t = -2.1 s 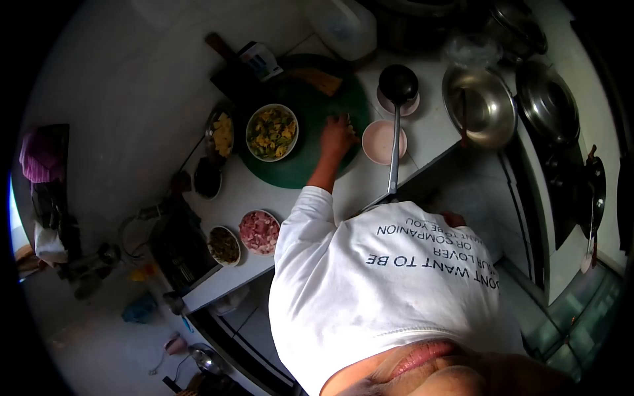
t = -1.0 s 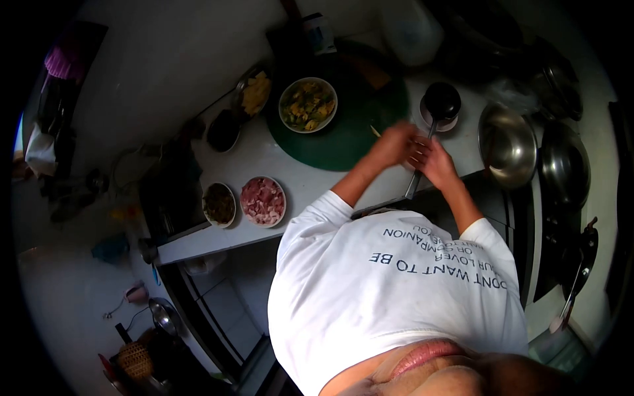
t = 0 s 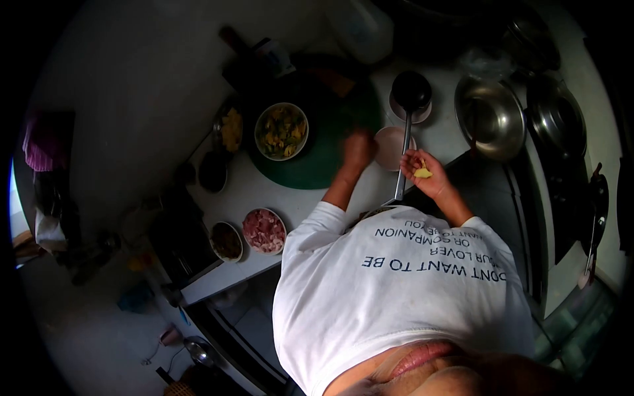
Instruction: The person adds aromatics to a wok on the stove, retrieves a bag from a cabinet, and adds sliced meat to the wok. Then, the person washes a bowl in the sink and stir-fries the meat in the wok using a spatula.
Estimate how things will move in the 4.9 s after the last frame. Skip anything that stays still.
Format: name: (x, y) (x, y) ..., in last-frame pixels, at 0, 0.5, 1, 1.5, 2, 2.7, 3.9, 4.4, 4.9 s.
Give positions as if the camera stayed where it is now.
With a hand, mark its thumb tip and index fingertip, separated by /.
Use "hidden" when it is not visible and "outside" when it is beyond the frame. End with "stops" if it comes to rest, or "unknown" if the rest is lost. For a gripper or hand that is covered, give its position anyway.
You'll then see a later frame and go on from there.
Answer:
yellow ginger slices: (423, 172) (426, 174) (428, 174) (459, 193) (480, 197) (461, 180) (584, 208) stops
left hand: (373, 144)/(372, 137) (356, 125)/(357, 120) (383, 139)/(385, 131) (371, 140)/(373, 137) (395, 139)/(394, 136) (499, 192)/(502, 192) (508, 242)/(509, 240) (461, 274)/(461, 272) (456, 267)/(455, 265)
right hand: (421, 150)/(409, 152) (425, 154)/(413, 155) (436, 153)/(424, 153) (483, 181)/(475, 179) (508, 189)/(501, 187) (489, 196)/(491, 184) (609, 246)/(612, 246) (601, 225)/(603, 223) (550, 200)/(549, 200)

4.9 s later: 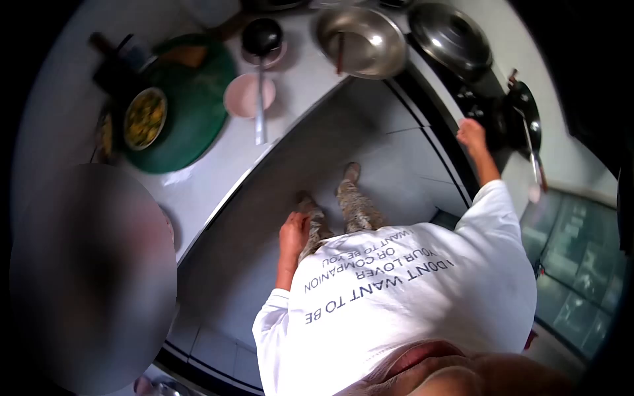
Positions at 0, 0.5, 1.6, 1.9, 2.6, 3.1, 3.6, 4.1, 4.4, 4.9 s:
black and white cabinet door: (401, 104) (401, 104) (401, 104) (446, 82) (400, 89) (413, 96) stops
left hand: (308, 220)/(306, 218) (280, 174)/(278, 172) (343, 154)/(342, 154) (388, 133)/(388, 132) (408, 138)/(408, 130) (410, 114)/(408, 107) (371, 64)/(373, 64) (326, 64)/(329, 69) (326, 65)/(327, 70) (325, 57)/(328, 67)
right hand: (461, 122)/(460, 123) (304, 95)/(301, 96) (450, 99)/(447, 97) (443, 91)/(439, 93) (438, 100)/(434, 99) outside outside outside outside outside

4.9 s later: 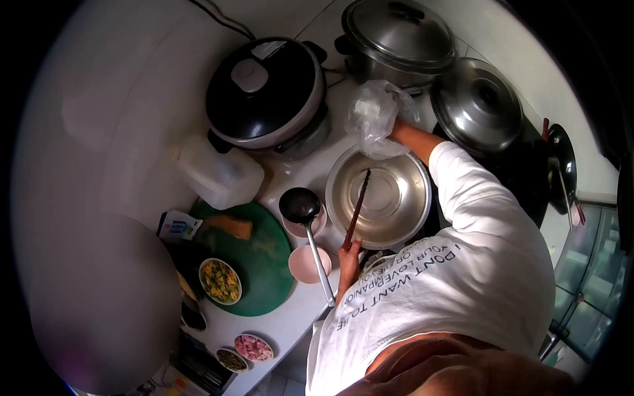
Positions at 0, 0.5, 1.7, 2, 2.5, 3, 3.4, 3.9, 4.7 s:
left hand: (358, 238)/(362, 243) (359, 239)/(362, 240) (363, 264)/(374, 261) (356, 271)/(366, 268) (344, 276)/(348, 276) (369, 257)/(370, 258) (417, 260)/(417, 260) (438, 283)/(438, 284) (410, 311)/(410, 311)
right hand: (378, 124)/(377, 115) (386, 130)/(385, 125) (576, 156)/(573, 156) (491, 117)/(486, 113) (376, 119)/(373, 115) (467, 126)/(463, 123) (575, 181)/(573, 180) (554, 164)/(553, 162) (408, 123)/(407, 118)

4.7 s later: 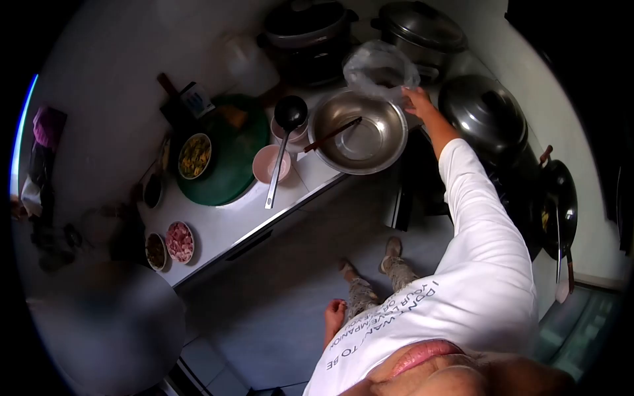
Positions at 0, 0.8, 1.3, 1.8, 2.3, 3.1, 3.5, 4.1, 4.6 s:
thin clear plastic bag of red spices: (381, 72) (404, 251) (420, 246) (409, 206) (406, 200) (415, 164) (417, 172) (416, 185) (416, 185)
black and white cabinet door: (403, 193) (403, 193) (408, 175) (394, 182) (382, 184) (400, 200) stops
left hand: (343, 302)/(344, 303) (399, 275)/(399, 265) (414, 254)/(414, 248) (402, 215)/(404, 210) (399, 198)/(397, 193) (402, 216)/(404, 210) (412, 213)/(413, 210) (413, 214)/(415, 209) (410, 219)/(411, 214)
right hand: (402, 88)/(405, 88) (416, 269)/(413, 267) (400, 204)/(400, 210) (414, 185)/(414, 177) (401, 197)/(401, 188) (418, 155)/(420, 151) (423, 163)/(425, 159) (474, 138)/(480, 137) (476, 141)/(482, 139)

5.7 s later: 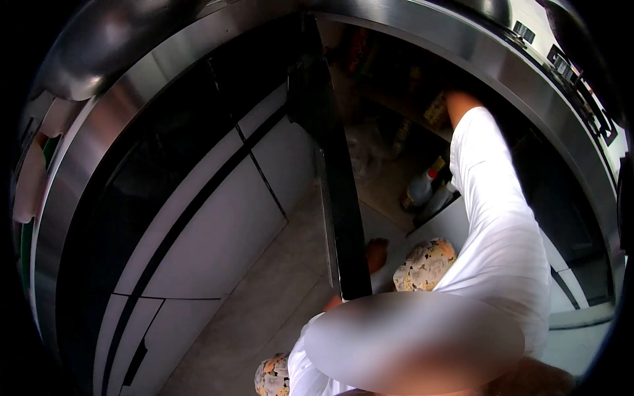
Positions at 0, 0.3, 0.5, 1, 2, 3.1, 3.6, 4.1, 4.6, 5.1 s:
small clear packet of brown spices: hidden hidden (410, 92) (387, 207) (376, 203) (375, 201) (376, 208) (381, 212) stops
yellow cardboard box: (436, 109) (436, 109) (436, 109) (436, 109) (436, 109) (440, 96) (426, 71) (416, 73) (421, 71) (411, 79)
left hand: (384, 253)/(387, 243) (385, 245)/(387, 238) (391, 231)/(388, 213) (407, 243)/(398, 209) (389, 227)/(372, 202) (391, 224)/(371, 201) (393, 229)/(371, 205) (394, 235)/(376, 211) (394, 232)/(375, 209) (395, 231)/(376, 205)
right hand: (421, 38)/(428, 33) (423, 41)/(431, 35) (428, 84)/(430, 80) (393, 180)/(392, 175) (401, 81)/(409, 74) (440, 92)/(451, 90) (427, 64)/(446, 59) (421, 58)/(436, 50) (418, 56)/(428, 53) (407, 64)/(413, 61)

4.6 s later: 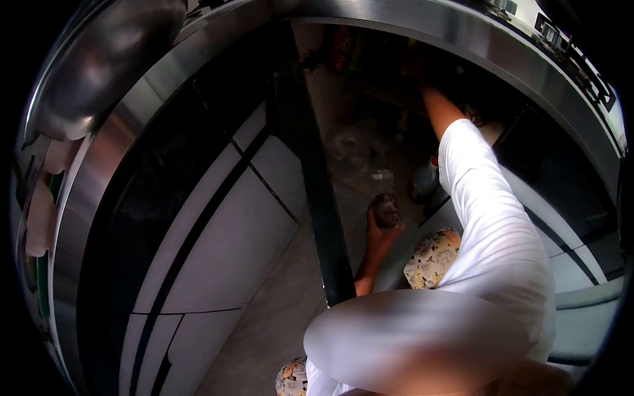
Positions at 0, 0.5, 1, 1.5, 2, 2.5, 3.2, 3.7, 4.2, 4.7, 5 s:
small clear packet of brown spices: (384, 204) (384, 202) (368, 198) (378, 204) (379, 209) (378, 213) (374, 212) (373, 205) (378, 202) (383, 210) (386, 212)
yellow cardboard box: (408, 59) (400, 69) (394, 70) stops
pinch of brown whole spice: hidden hidden hidden hidden hidden hidden hidden (392, 194) (412, 177) hidden hidden
left hand: (400, 223)/(379, 202) (400, 223)/(379, 198) (388, 216)/(363, 193) (387, 218)/(358, 194) (383, 220)/(362, 198) (384, 220)/(367, 200) (388, 217)/(366, 195) (386, 213)/(366, 193) (385, 213)/(365, 194) (391, 220)/(372, 203) (391, 224)/(375, 206)
right hand: (403, 45)/(414, 41) (394, 55)/(400, 51) (376, 170)/(371, 163) (382, 174)/(376, 171) (391, 201)/(379, 192) (387, 212)/(373, 199) (385, 206)/(374, 200) (389, 187)/(384, 185) (418, 166)/(406, 164) unknown

